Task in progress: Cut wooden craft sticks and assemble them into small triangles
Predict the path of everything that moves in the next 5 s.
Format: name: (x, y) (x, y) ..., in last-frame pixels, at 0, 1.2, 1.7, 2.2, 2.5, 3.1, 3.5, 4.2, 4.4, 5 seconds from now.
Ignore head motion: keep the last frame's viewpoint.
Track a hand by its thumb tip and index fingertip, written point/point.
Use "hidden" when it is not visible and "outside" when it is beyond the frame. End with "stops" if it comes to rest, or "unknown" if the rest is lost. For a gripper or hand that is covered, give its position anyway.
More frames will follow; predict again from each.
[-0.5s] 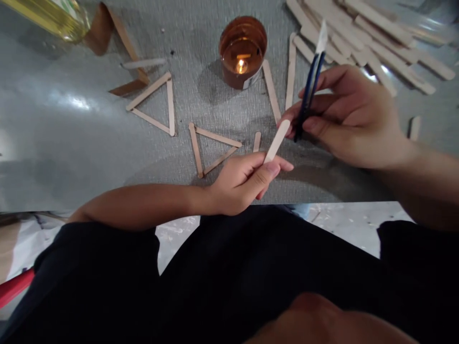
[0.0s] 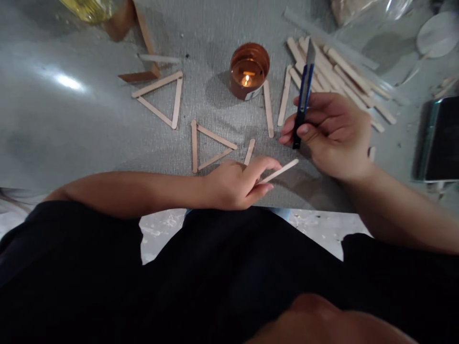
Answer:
blue craft knife: (304, 96) hidden (303, 185) (314, 180) (317, 181) (299, 179) (331, 181) (312, 181) stops
wooden craft stick: (276, 173) (257, 170) stops
left hand: (270, 188)/(278, 168) (261, 198)/(266, 186) (260, 198)/(267, 187) (262, 198)/(269, 188) (262, 197)/(267, 186) (259, 193)/(264, 181) (257, 190)/(261, 180) (257, 188)/(260, 179) stops

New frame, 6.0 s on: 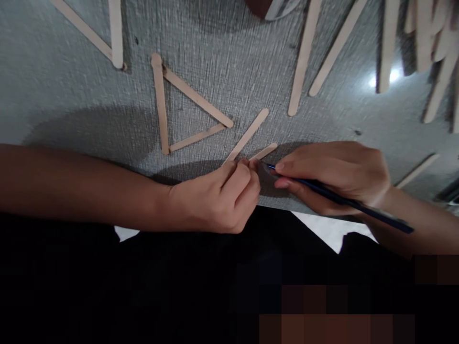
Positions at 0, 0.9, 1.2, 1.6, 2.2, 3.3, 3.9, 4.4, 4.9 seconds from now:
blue craft knife: (334, 196) (342, 192) (332, 201) (348, 206) (336, 196) (335, 191) (333, 194) (346, 196) (336, 193)
left hand: (245, 178)/(258, 171) (246, 174)/(255, 170) (246, 176)/(258, 169) (246, 174)/(257, 167) (245, 176)/(257, 168) (243, 173)/(254, 168) (245, 172)/(249, 172) (243, 170)/(245, 173) (243, 171)/(250, 170)
right hand: (275, 185)/(280, 177) (281, 178)/(283, 177) (280, 176)/(289, 188) (286, 178)/(294, 186) (277, 177)/(279, 173) (277, 178)/(274, 172) (278, 175)/(275, 175) (284, 174)/(288, 178) (274, 175)/(281, 176)

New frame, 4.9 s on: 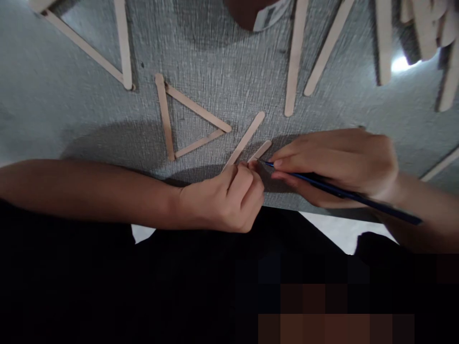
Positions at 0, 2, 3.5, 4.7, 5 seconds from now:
blue craft knife: (337, 191) (403, 184) (345, 220) (350, 210) (350, 212)
wooden craft stick: (253, 159) (256, 207) (270, 191) (276, 195) (277, 209)
short craft stick piece: hidden hidden hidden (298, 193) (295, 203)
left hand: (245, 173)/(252, 171) (253, 210)/(253, 208) (269, 191)/(264, 199) (293, 210)/(273, 205) (293, 229)/(273, 212)
right hand: (275, 176)/(281, 176) (306, 163)/(315, 143) (280, 199)/(281, 206) (285, 197)/(288, 191) (286, 205)/(290, 199)

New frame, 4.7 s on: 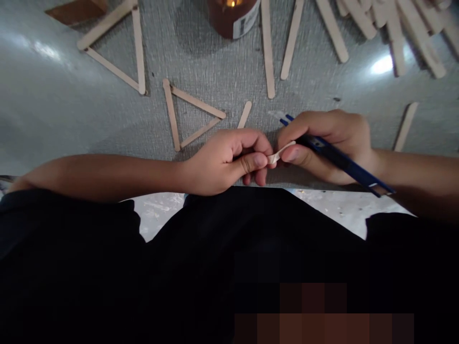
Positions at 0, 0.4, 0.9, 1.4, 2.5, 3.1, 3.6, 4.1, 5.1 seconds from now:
blue craft knife: (334, 156) (333, 158) (310, 155) (292, 153) (269, 179) stops
wooden craft stick: (270, 160) (270, 165) (251, 155) (262, 148) (262, 172) (262, 172) (263, 171) (261, 173) (259, 170)
short craft stick piece: (285, 148) (284, 157) (262, 101) stops
left hand: (284, 163)/(269, 170) (284, 174)/(269, 174) (273, 136)/(258, 155) (277, 151)/(263, 169) (282, 194)/(249, 181) (284, 193)/(251, 181) (282, 193)/(249, 181) (281, 193)/(248, 185) (280, 190)/(246, 184)
right hand: (278, 159)/(281, 156) (281, 168)/(282, 161) unknown

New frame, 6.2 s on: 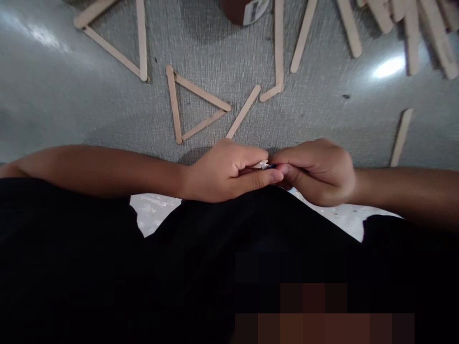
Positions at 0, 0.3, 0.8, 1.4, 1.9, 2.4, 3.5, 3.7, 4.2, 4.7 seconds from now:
blue craft knife: (271, 166) (293, 152) (269, 170) (267, 174) (291, 144) (271, 173) (283, 151) (294, 146) (303, 139) (326, 118)
wooden craft stick: (260, 165) (257, 168) (261, 166) (256, 173) (249, 176) (258, 169) (258, 167) (259, 161) (251, 169) (243, 69)
left hand: (287, 183)/(241, 180) (286, 186)/(235, 180) (288, 189)/(252, 183) (287, 194)/(240, 186) (281, 190)/(231, 185) (284, 196)/(243, 182) (283, 185)/(237, 177) (269, 176)/(247, 176) (268, 174)/(239, 175) (223, 94)/(238, 81)
right hand: (272, 174)/(283, 188) (288, 162)/(284, 171) (271, 175)/(285, 190) (271, 180)/(278, 192) (293, 154)/(287, 165) (271, 177)/(280, 192) (284, 157)/(274, 166) (296, 146)/(279, 153) (304, 144)/(285, 143) (331, 110)/(305, 119)

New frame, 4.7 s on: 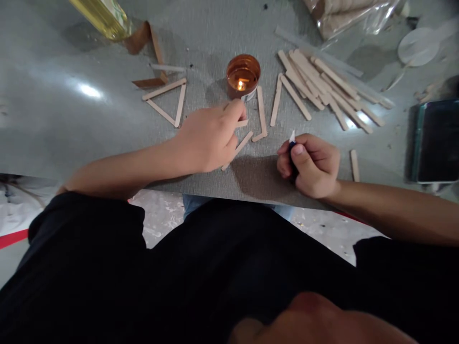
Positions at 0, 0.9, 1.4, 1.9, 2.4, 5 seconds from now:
blue craft knife: (293, 153) (310, 140) (307, 139) (311, 160) (315, 180) hidden
wooden craft stick: (241, 124) (241, 149) (243, 158) (229, 135) (222, 143) (243, 168)
wooden craft stick: (238, 149) (262, 152) (265, 165) (261, 151) (255, 155) (257, 162)
left hand: (229, 137)/(238, 130) (253, 158)/(246, 166) (259, 166)/(257, 174) (239, 136)/(243, 152) (240, 141)/(231, 158) (264, 164)/(251, 182)
right hand: (294, 149)/(282, 153) (294, 149)/(291, 139) (286, 151)/(284, 143) unknown

